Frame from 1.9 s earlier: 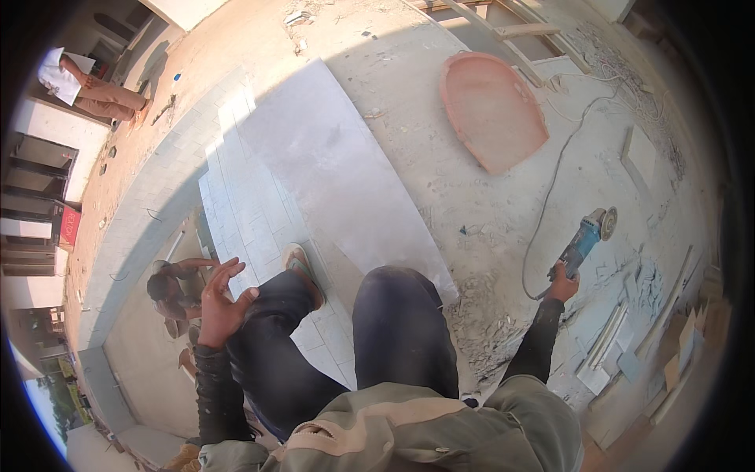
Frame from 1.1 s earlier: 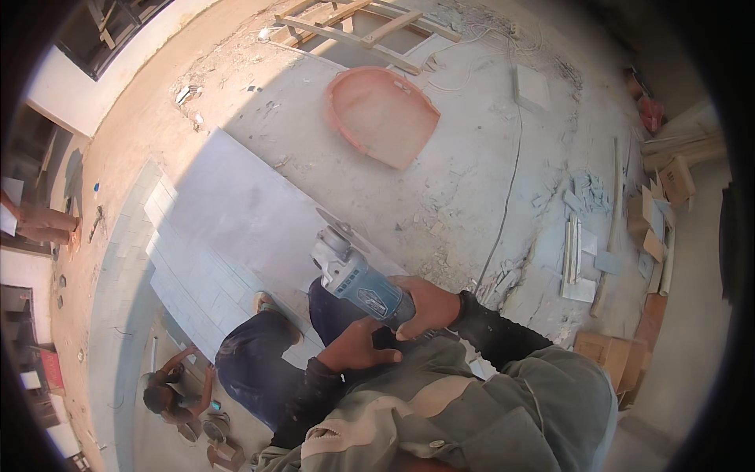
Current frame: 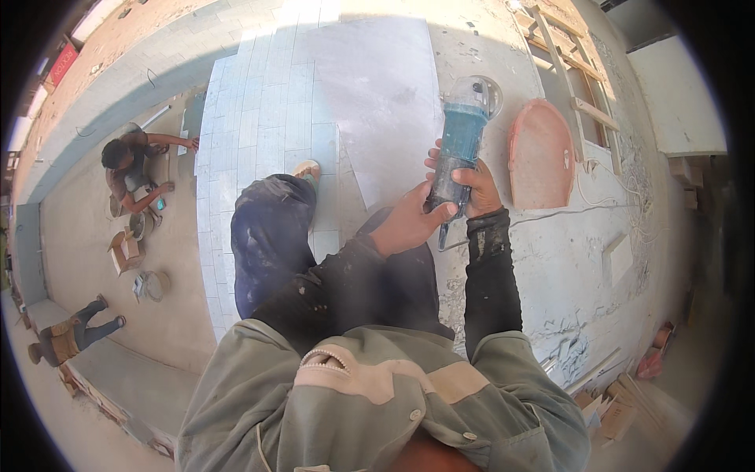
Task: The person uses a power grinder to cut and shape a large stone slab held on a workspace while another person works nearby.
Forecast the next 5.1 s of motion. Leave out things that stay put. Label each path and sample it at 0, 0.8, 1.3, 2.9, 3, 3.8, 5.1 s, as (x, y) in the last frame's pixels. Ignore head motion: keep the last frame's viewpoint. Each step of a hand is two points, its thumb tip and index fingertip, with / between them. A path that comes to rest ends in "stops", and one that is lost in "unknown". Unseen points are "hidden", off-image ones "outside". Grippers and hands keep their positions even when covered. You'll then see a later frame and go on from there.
blue corded angle grinder: (460, 145) (463, 132) (461, 118) (413, 50) (414, 49) (413, 34) (413, 31)
left hand: (455, 207)/(444, 188) (431, 197)/(430, 175) (425, 185)/(428, 163) (383, 154)/(387, 101) stops
right hand: (451, 162)/(441, 149) (453, 141)/(440, 135) (449, 128)/(441, 121) (398, 58)/(407, 64) (398, 56)/(408, 62) (402, 39)/(411, 45) (403, 34)/(409, 41)

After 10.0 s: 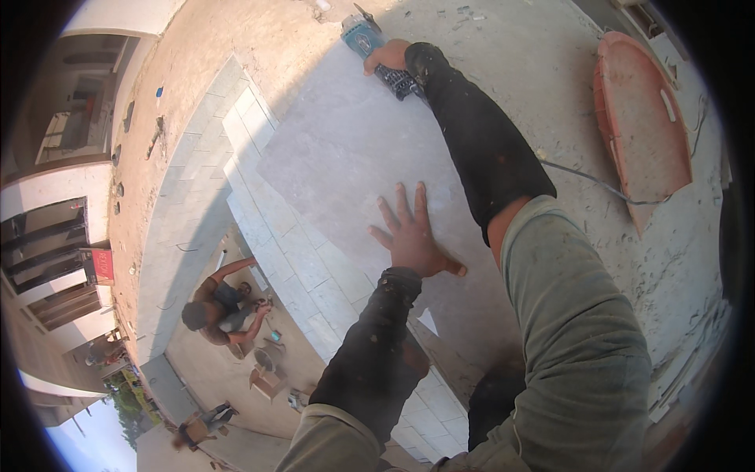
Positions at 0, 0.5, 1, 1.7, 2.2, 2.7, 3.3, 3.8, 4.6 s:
right hand: (364, 74)/(383, 69) (370, 74)/(382, 71) (375, 75)/(384, 73) (370, 75)/(386, 76) (370, 76)/(387, 76) (377, 78)/(389, 77) (376, 81)/(390, 79) (374, 86)/(393, 80) (379, 88)/(393, 83)

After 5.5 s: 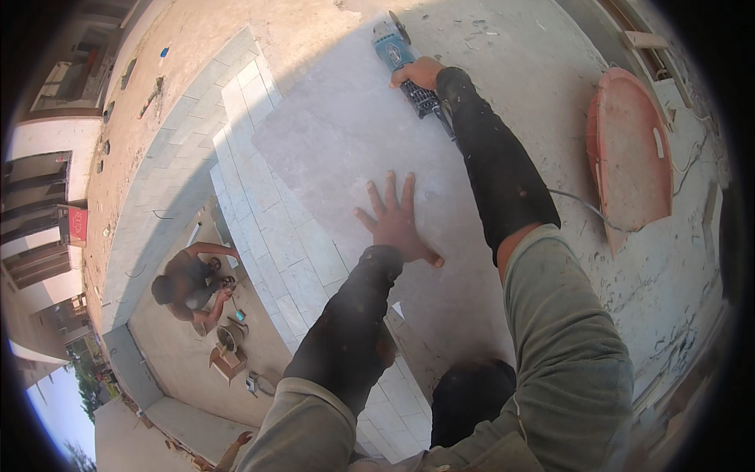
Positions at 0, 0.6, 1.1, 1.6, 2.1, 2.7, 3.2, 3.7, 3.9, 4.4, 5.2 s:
blue corded angle grinder: (401, 63) (402, 63) (401, 65) (402, 68) (404, 70) (404, 72) (406, 73) (406, 75) (408, 75) (409, 78) (413, 82)
right hand: (393, 83)/(405, 84) (393, 85)/(405, 85) (392, 89)/(408, 87) (393, 90)/(409, 89) (395, 93)/(411, 91) (395, 96)/(410, 94) (397, 97)/(413, 97) (397, 99)/(415, 99) (399, 100)/(414, 100) (401, 102)/(417, 103) (403, 107)/(420, 105)

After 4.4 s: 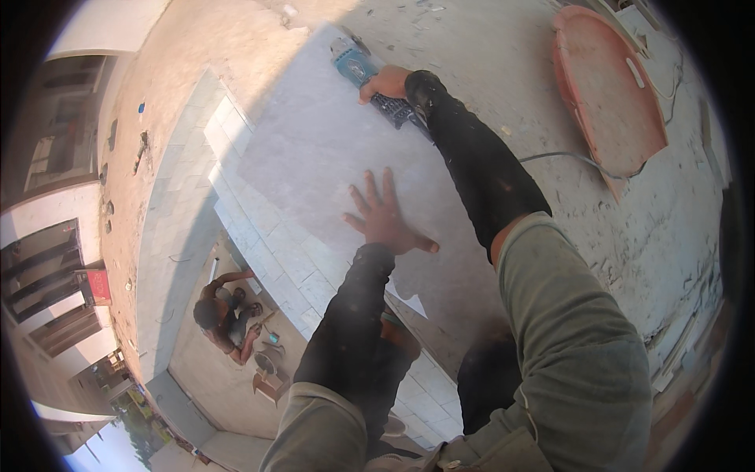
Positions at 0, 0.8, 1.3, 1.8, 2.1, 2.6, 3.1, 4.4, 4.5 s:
blue corded angle grinder: (365, 76) (370, 78) (369, 81) (370, 82) (370, 83) (371, 85) (375, 86) stops
right hand: (361, 101)/(380, 97) (365, 105)/(384, 98) (368, 107)/(386, 101) (367, 109)/(388, 102) (369, 111)/(389, 104) (370, 114)/(389, 104) (373, 115)/(391, 107) (377, 124)/(397, 115) (377, 123)/(397, 115)

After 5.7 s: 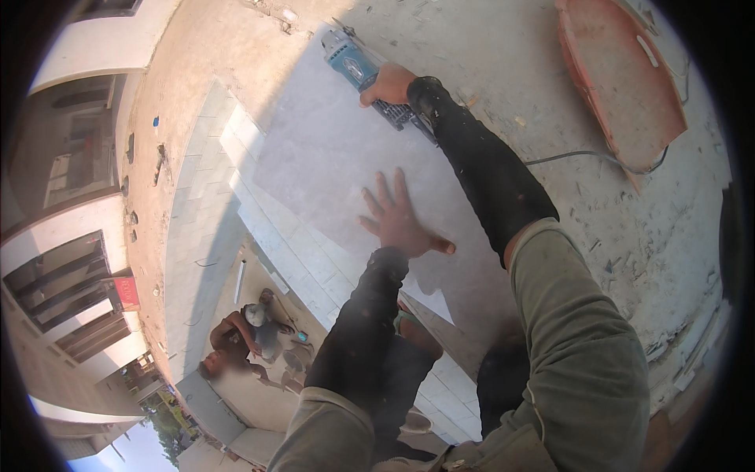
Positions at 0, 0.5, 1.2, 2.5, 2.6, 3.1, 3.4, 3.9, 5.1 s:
blue corded angle grinder: (361, 73) (333, 51) (326, 44) (328, 45) (329, 45) (357, 65) (368, 79) (380, 92) (382, 94)
right hand: (363, 106)/(383, 92) (331, 78)/(351, 67) (324, 64)/(342, 59) (324, 66)/(343, 61) (325, 66)/(344, 60) (354, 96)/(375, 85) (371, 113)/(393, 98) (385, 128)/(402, 114) (383, 125)/(403, 117)

